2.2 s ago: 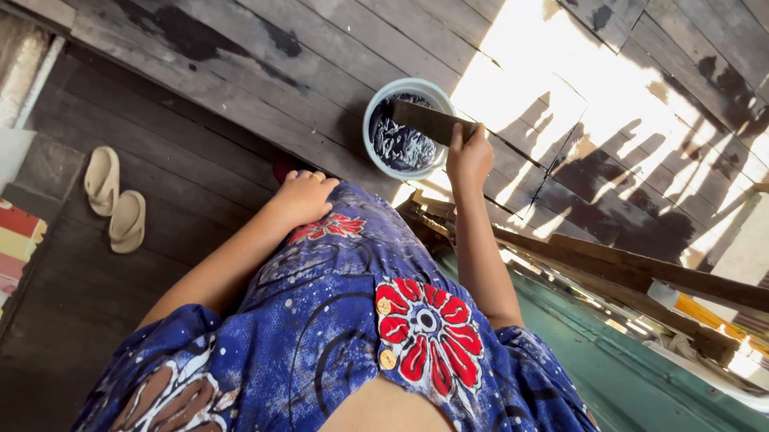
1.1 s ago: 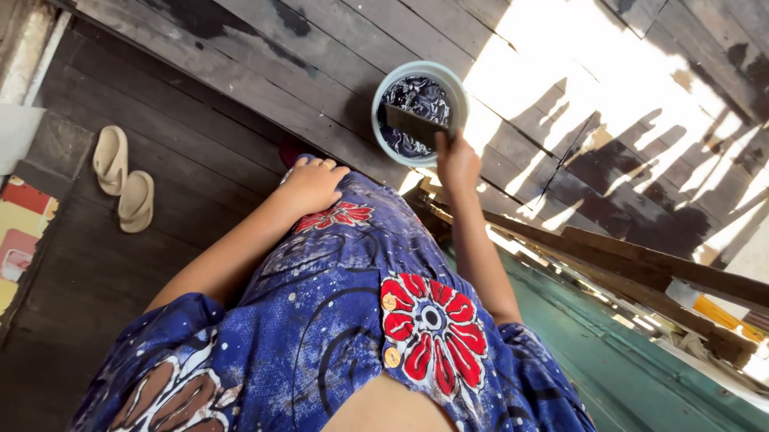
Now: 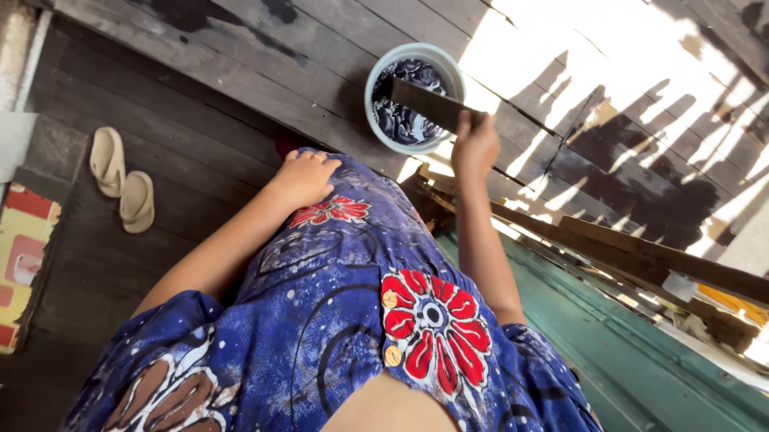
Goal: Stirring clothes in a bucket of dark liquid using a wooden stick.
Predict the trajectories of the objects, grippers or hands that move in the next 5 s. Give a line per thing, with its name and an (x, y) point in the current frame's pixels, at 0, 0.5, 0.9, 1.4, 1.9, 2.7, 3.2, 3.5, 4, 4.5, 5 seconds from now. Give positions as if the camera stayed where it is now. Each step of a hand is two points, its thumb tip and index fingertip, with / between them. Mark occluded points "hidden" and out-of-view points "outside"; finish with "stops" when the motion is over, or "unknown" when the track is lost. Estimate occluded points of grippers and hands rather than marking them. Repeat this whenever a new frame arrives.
flat wooden stick: (435, 107) (420, 122) (423, 138) (423, 142) (446, 147) (455, 129) (465, 114) (457, 104) (447, 77) (459, 76) (473, 72)
right hand: (463, 112)/(469, 121) (450, 127)/(461, 135) (450, 143)/(462, 153) (448, 143)/(458, 151) (476, 150)/(487, 160) (488, 134)/(495, 146) (497, 118)/(504, 129) (485, 109)/(495, 118) (467, 76)/(480, 79) (468, 69)/(497, 63) (506, 47)/(518, 62)

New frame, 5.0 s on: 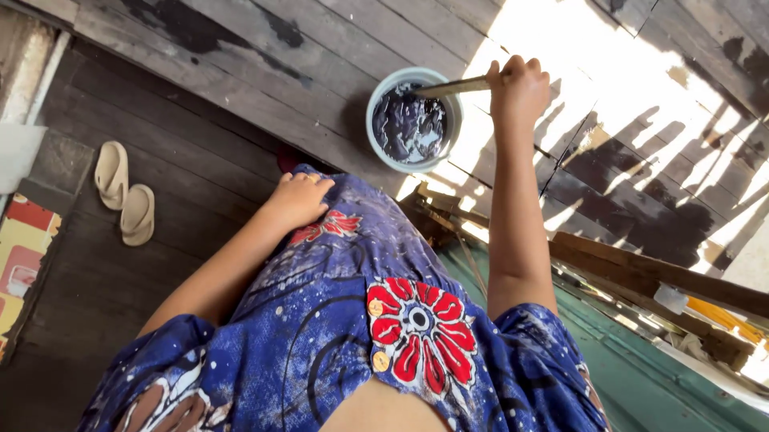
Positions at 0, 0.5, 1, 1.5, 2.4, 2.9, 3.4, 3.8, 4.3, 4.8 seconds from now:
flat wooden stick: (463, 86) (458, 100) (432, 119) (425, 132) (428, 155) (435, 165) (463, 160) (469, 154) (468, 140) (456, 127)
dark wet clothes: (410, 124) (409, 122) (399, 118) (395, 120) (396, 113) (399, 117) (405, 114) (403, 117) (400, 115) (397, 115)
right hand: (494, 62)/(506, 77) (483, 90)/(500, 103) (456, 110)/(471, 122) (448, 126)/(463, 135) (452, 159)/(461, 168) (461, 167)/(471, 176) (493, 159)/(502, 170) (501, 150)/(509, 161) (496, 141)/(502, 153) (490, 128)/(496, 139)

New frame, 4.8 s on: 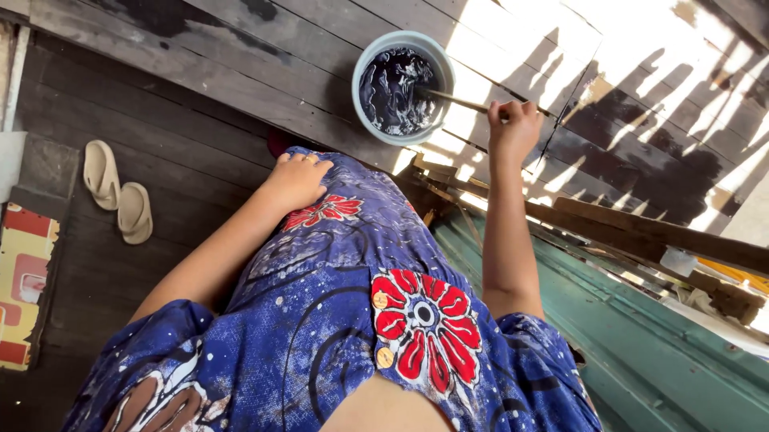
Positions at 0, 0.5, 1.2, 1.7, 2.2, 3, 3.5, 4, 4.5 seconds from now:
flat wooden stick: (461, 102) (458, 86) (450, 59) (408, 67) (392, 82) (384, 101) (391, 113) (399, 121) (415, 129)
dark wet clothes: (399, 91) (397, 95) (400, 93) (391, 95) (384, 98) (385, 90) (383, 90) stops
right hand: (497, 101)/(504, 113) (493, 83)/(501, 94) (485, 58)/(492, 65) (436, 71)/(445, 74) (420, 76)/(431, 86) (406, 101)/(419, 109) (414, 119)/(426, 126) (428, 128)/(439, 138) (449, 139)/(459, 147)

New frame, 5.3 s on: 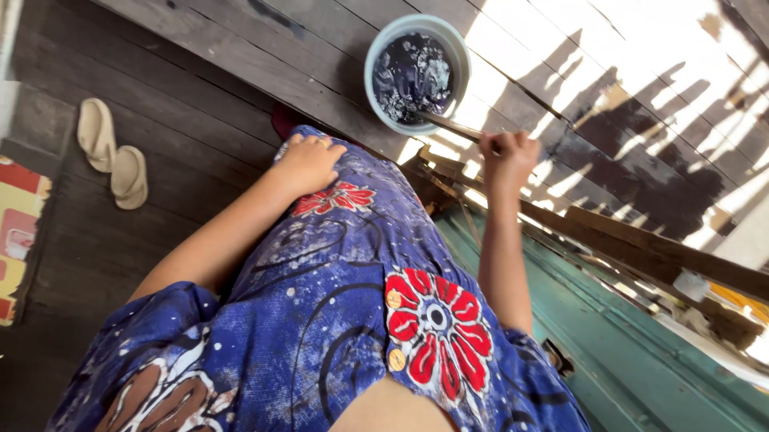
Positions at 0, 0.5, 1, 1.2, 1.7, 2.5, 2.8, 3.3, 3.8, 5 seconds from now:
flat wooden stick: (455, 127) (477, 114) (478, 91) (478, 88) (485, 78) (463, 78) (446, 80) (449, 105) (445, 114) (447, 134)
right hand: (491, 134)/(498, 143) (509, 114)/(514, 127) (504, 98)/(517, 108) (511, 94)/(524, 105) (518, 77)/(532, 90) (491, 80)/(504, 91) (472, 89)/(485, 99) (477, 111)/(491, 122) (467, 125)/(480, 135) (467, 148)/(481, 156)

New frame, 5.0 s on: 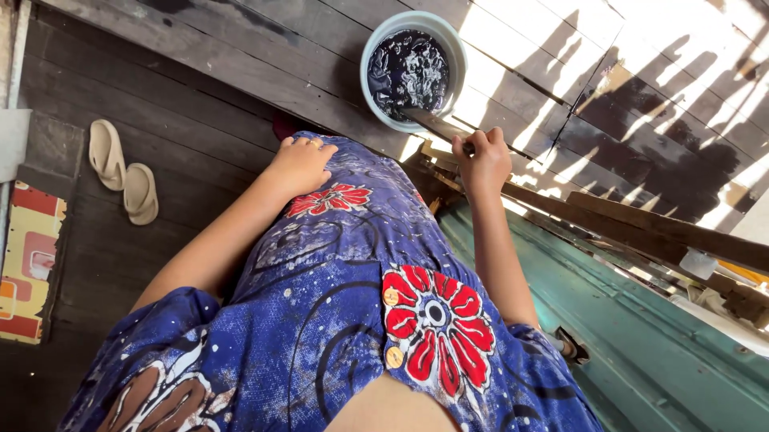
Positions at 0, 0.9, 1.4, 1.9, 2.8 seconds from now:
flat wooden stick: (437, 126) (460, 118) (468, 109) (475, 87) (428, 90)
right hand: (458, 137)/(473, 145) (491, 122)/(503, 131) (497, 113)/(506, 124) (505, 94)/(515, 103) (454, 104)/(467, 106)

